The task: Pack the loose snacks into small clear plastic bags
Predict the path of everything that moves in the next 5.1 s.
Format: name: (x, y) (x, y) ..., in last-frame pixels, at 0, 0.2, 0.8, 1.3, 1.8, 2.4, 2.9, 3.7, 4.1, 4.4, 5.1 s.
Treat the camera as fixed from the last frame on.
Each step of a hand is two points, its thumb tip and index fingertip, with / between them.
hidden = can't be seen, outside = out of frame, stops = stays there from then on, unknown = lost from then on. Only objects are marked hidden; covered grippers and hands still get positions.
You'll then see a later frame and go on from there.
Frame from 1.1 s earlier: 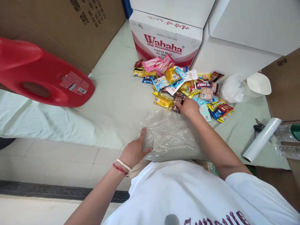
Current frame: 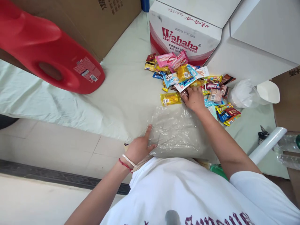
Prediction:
dark brown snack bar: (185, 94) (184, 93) (187, 93) (200, 99) (169, 126) (173, 128) (173, 128) (173, 128) (173, 128) (173, 128) (169, 127)
clear plastic bag: (174, 131) (174, 131) (174, 131) (174, 131) (174, 131) (174, 131) (173, 129) (170, 122) (169, 123) (173, 124) (168, 125)
left hand: (154, 145)/(149, 126) (154, 145)/(149, 126) (154, 145)/(149, 126) (155, 145)/(148, 125) (154, 143)/(147, 126) (145, 146)/(151, 140) (150, 132)/(151, 131) (144, 131)/(144, 125) (153, 116)/(150, 115) (159, 118)/(149, 100) (149, 119)/(151, 118)
right hand: (182, 95)/(185, 91) (184, 95)/(186, 92) (186, 95)/(188, 89) (196, 105)/(198, 95) (170, 133)/(166, 124) (189, 153)/(184, 145) (195, 131)/(194, 133) (187, 113)/(186, 110) (171, 112)/(172, 112) (171, 114)/(171, 110) (175, 129)/(164, 129)

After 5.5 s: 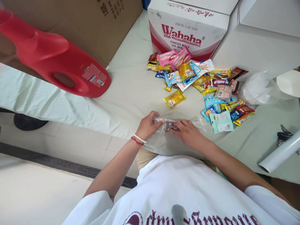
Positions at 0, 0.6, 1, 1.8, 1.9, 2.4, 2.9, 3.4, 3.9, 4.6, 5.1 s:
dark brown snack bar: (172, 127) (186, 126) (175, 125) (272, 119) (297, 114) (277, 87) (279, 84) stops
clear plastic bag: (174, 126) (185, 124) (174, 123) (275, 119) outside (277, 87) (279, 84) stops
clear plastic bag: hidden hidden hidden hidden hidden hidden hidden (249, 102) (195, 126) (196, 126) (200, 125)
left hand: (161, 120)/(158, 117) (179, 128)/(182, 127) (175, 127)/(171, 121) (175, 127)/(170, 125) (163, 128)/(159, 126) (161, 134)/(162, 132) (161, 136)/(163, 134) (170, 132)/(171, 133) (187, 128)/(183, 129) (186, 130)/(178, 132) (185, 131)/(187, 128)
right hand: (180, 133)/(169, 130) (193, 123)/(192, 119) (181, 124)/(177, 125) (276, 120)/(292, 117) outside (281, 88)/(277, 86) (291, 80)/(290, 79) (249, 102)/(248, 105) (197, 120)/(195, 121) (208, 120)/(207, 122) (215, 121)/(214, 124)

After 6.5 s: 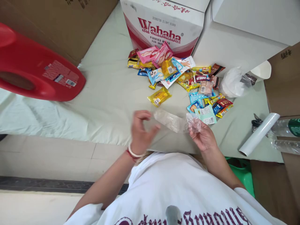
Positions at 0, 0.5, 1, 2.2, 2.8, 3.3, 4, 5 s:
clear plastic bag: (182, 126) (183, 127) (176, 119) (176, 126) (175, 122) (167, 126) (164, 126) (164, 126)
pale green snack packet: (206, 115) (206, 115) (206, 115) (206, 115) (206, 115) (206, 115) (206, 113) (166, 134)
left hand: (159, 123)/(148, 115) (172, 116)/(169, 124) (171, 117)/(167, 123) (181, 115)/(179, 117) (159, 111)/(155, 114) (141, 113)/(140, 106) (150, 139)/(154, 121) (149, 143)/(147, 120)

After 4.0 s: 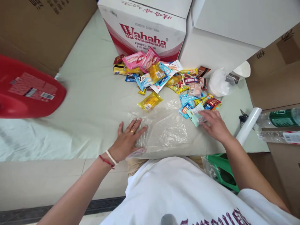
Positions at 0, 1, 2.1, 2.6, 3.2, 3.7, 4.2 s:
clear plastic bag: (162, 130) (162, 130) (162, 130) (162, 130) (150, 133) stops
pale green snack packet: (197, 115) (160, 141) (155, 136) stops
blue biscuit packet: (186, 110) (186, 110) (158, 139) (152, 130) (148, 130) stops
left hand: (145, 147)/(147, 127) (143, 151)/(140, 127) (139, 154)/(140, 136) (139, 155)/(134, 134) (136, 167)/(141, 159) (146, 166)/(151, 160) (148, 165)/(144, 159)
right hand: (201, 123)/(198, 113) (164, 152)/(158, 136) (168, 145)/(162, 138) (162, 139)/(156, 131) (173, 150)/(168, 150) (161, 129)/(164, 131) (161, 125)/(166, 127)

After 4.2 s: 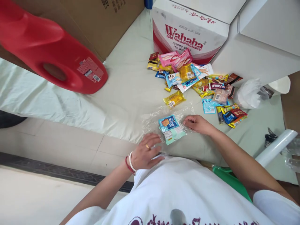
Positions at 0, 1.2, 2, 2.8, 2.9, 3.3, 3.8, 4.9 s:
clear plastic bag: (168, 127) (165, 128) (164, 125) (163, 127) (163, 128) (162, 128) (164, 131) (172, 134)
pale green snack packet: (173, 132) (173, 132) (173, 132) (168, 137) (168, 137) (167, 138) (166, 137) (164, 131)
blue biscuit packet: (169, 123) (166, 128) (166, 126) (166, 134) (165, 134) (165, 136) (165, 139) hidden
left hand: (164, 157)/(162, 150) (163, 143)/(169, 136) (162, 138)/(162, 127) (159, 136)/(160, 132) (159, 134)/(160, 133) (158, 136)/(160, 135) (160, 132)/(156, 124) (166, 136)/(168, 132)
right hand: (182, 123)/(185, 126) (169, 124)/(168, 123) (165, 124)/(167, 120) (167, 128)/(165, 126) (167, 129)/(163, 125) (166, 131)/(162, 132) (163, 119)/(159, 109) (166, 146)/(161, 147)

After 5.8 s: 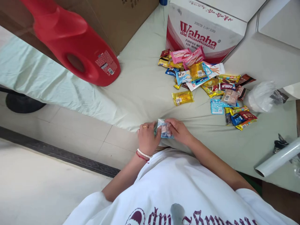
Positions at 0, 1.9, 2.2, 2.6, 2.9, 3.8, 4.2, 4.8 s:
clear plastic bag: (164, 129) (295, 100) stops
pale green snack packet: (163, 129) (295, 100) stops
clear plastic bag: hidden (257, 99) (297, 103) (208, 132) (203, 127) (189, 126) (191, 120) (198, 123)
left hand: (160, 128)/(157, 124) (167, 133)/(172, 132) (168, 133)/(170, 132) (205, 135)/(202, 132) (188, 124)/(184, 129) (178, 117)/(181, 122) (178, 120)/(177, 122) (189, 110)/(186, 116)
right hand: (168, 125)/(164, 124) (256, 104)/(257, 103) (284, 107)/(283, 111) (210, 133)/(209, 135) (213, 127)/(212, 130) (214, 123)/(213, 123) (197, 123)/(198, 122) (211, 136)/(206, 135)

